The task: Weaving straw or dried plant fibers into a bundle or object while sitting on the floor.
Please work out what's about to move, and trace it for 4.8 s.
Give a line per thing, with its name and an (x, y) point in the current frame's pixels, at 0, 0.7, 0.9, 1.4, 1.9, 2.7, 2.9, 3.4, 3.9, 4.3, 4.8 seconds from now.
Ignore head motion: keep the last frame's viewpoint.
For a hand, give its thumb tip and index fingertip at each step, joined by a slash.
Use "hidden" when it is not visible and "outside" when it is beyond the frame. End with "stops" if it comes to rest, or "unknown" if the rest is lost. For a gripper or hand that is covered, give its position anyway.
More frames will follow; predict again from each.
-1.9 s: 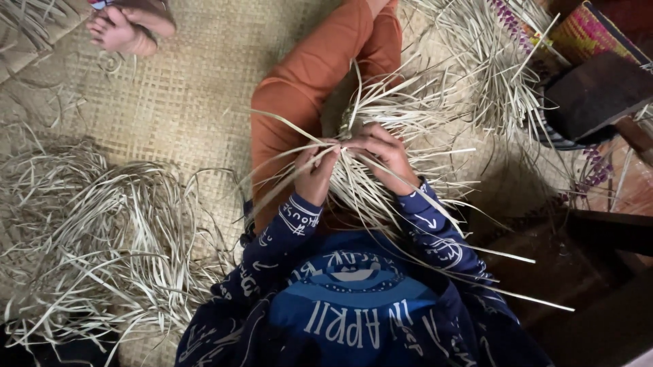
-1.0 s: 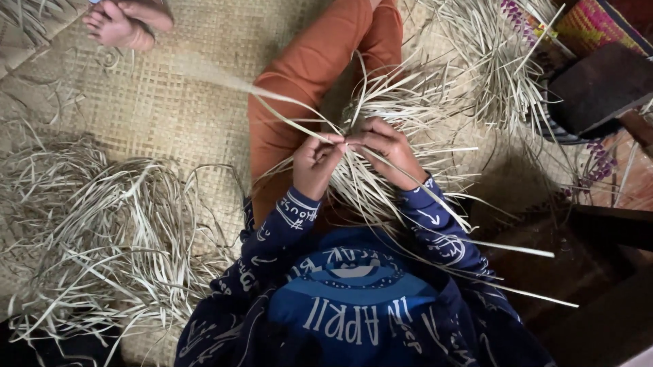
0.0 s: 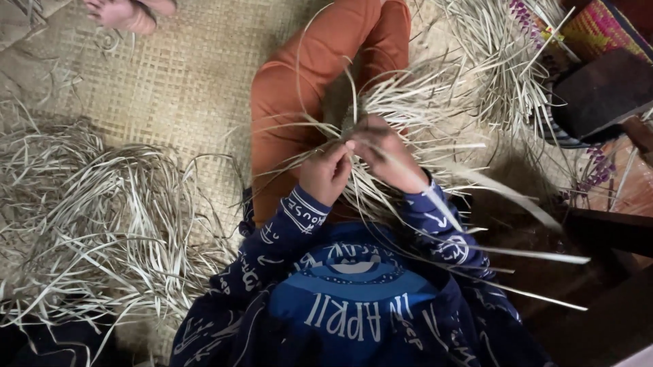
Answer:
left hand: (348, 155)/(351, 151) (350, 146)/(349, 150) (358, 157)/(353, 153) (346, 146)/(347, 146) (350, 150)/(347, 145) (356, 151)/(348, 148) (358, 152)/(348, 150) (350, 145)/(345, 141) (362, 161)/(346, 162) (364, 158)/(346, 156) (350, 146)/(348, 131)
right hand: (348, 146)/(350, 144) (361, 156)/(356, 152) (367, 143)/(364, 145) (356, 147)/(361, 145) (363, 148)/(354, 140) (369, 149)/(363, 152) (361, 140)/(356, 142) (345, 180)/(346, 158) (354, 204)/(354, 193) (377, 153)/(372, 147) (363, 164)/(351, 166)

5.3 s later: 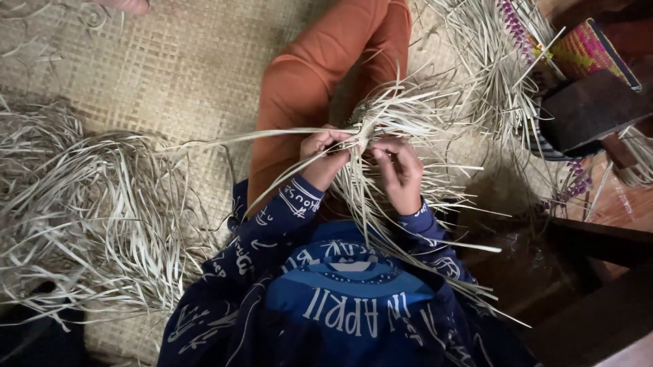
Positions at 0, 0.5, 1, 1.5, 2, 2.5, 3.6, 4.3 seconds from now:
partly woven straw piece with loose strands: (364, 136) (365, 139) (366, 139) (371, 140) (370, 139) (369, 150) (382, 134) (446, 152)
left hand: (351, 149)/(353, 138) (357, 155)/(351, 144) (352, 145)/(346, 138) (363, 150)/(351, 137) (367, 145)/(361, 141) (359, 145)/(355, 151) (375, 132)/(367, 133) (428, 147)/(432, 146)
right hand: (378, 149)/(373, 146) (365, 153)/(361, 154) (374, 192)/(371, 186) (368, 162)/(372, 156) (367, 157)/(366, 159) (384, 156)/(375, 156) (416, 189)/(403, 168) (640, 147)/(642, 133)

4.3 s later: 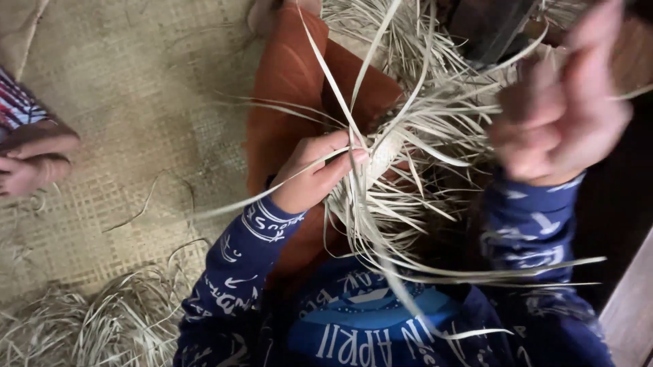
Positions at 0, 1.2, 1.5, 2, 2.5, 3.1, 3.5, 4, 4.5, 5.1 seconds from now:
partly woven straw piece with loose strands: (380, 155) (371, 140) (370, 138) (369, 149) (378, 145) (370, 140) (372, 152) (372, 153) (346, 147) (344, 139)
left hand: (359, 159)/(363, 156) (357, 154)/(362, 147) (359, 154)/(359, 147) (357, 150)/(355, 137) (353, 157)/(366, 141) (354, 163)/(353, 156) (360, 169)/(361, 162) (359, 172)/(360, 164) (330, 135)/(325, 147) (327, 146)/(329, 126)
right hand: (561, 63)/(550, 56) (368, 150)/(376, 151) (368, 147)/(374, 146) (384, 121)/(376, 121) (374, 109)/(353, 109) (355, 109)/(343, 100) (377, 141)/(366, 140) (378, 130)/(364, 126) (362, 118)/(383, 108) (341, 142)/(357, 135)

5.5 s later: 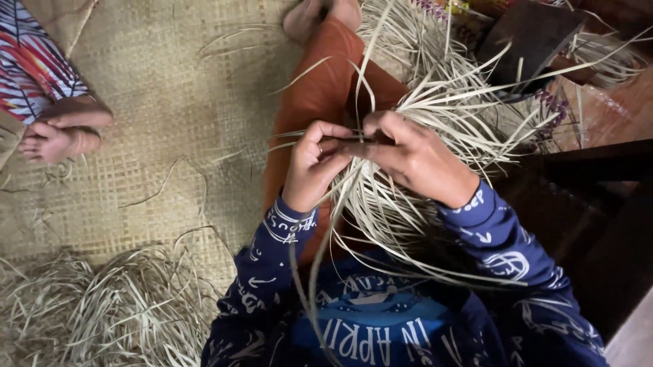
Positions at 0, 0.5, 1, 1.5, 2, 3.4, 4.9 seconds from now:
partly woven straw piece with loose strands: (369, 152) (369, 150) (370, 148) (382, 145) (374, 151) (366, 159) (368, 136)
left hand: (351, 153)/(348, 131) (344, 147)/(336, 130) (351, 147)/(336, 123) (359, 159)/(345, 138) (349, 163)/(352, 141) (352, 153)/(351, 143) (336, 132)/(334, 126)
right hand: (370, 145)/(361, 151) (362, 141)/(362, 144) (374, 140)/(358, 139) (377, 99)/(386, 104) (403, 74)/(398, 47) (376, 146)/(373, 146) (355, 191)/(346, 184)

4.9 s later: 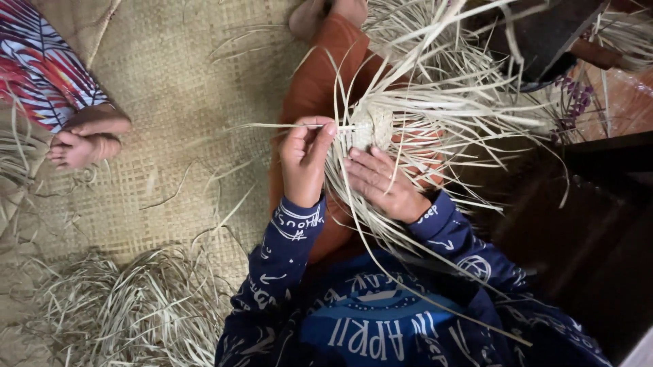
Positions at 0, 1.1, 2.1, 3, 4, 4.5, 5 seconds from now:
partly woven straw piece with loose strands: (367, 131) (370, 146) (364, 143) (365, 144) (369, 141) (366, 153) (364, 154)
left hand: (336, 128)/(333, 122) (360, 142)/(332, 132) (356, 135)/(322, 115) (348, 131)/(324, 117) (350, 158)/(349, 149) (350, 145)/(349, 146) (346, 151)/(339, 150)
right hand: (356, 186)/(348, 180) (365, 136)/(366, 135) (354, 134)/(352, 128) (357, 129)/(357, 127) (327, 231)/(336, 229) (367, 149)/(355, 139) (365, 147)/(362, 136)

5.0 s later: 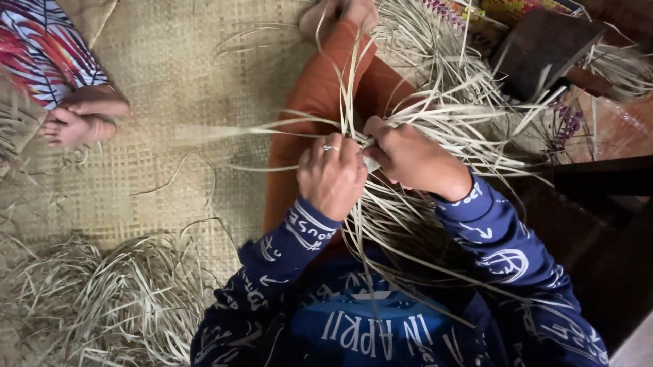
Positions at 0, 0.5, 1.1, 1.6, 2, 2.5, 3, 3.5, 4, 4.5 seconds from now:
left hand: (355, 152)/(349, 150) (341, 153)/(339, 146) (349, 163)/(344, 160) (348, 167)/(347, 163) (340, 162)/(343, 160) (348, 167)/(346, 166) (337, 167)/(345, 168) (341, 177)/(334, 176) (341, 173)/(347, 169) (346, 172)/(341, 168)
right hand: (373, 150)/(370, 140) (380, 156)/(373, 138) (364, 173)/(362, 169) (355, 171)/(350, 167) (350, 169)/(348, 164) (364, 174)/(353, 163) (351, 184)/(346, 182) (347, 181)/(343, 183) (346, 171)/(348, 167) (349, 190)/(344, 188)

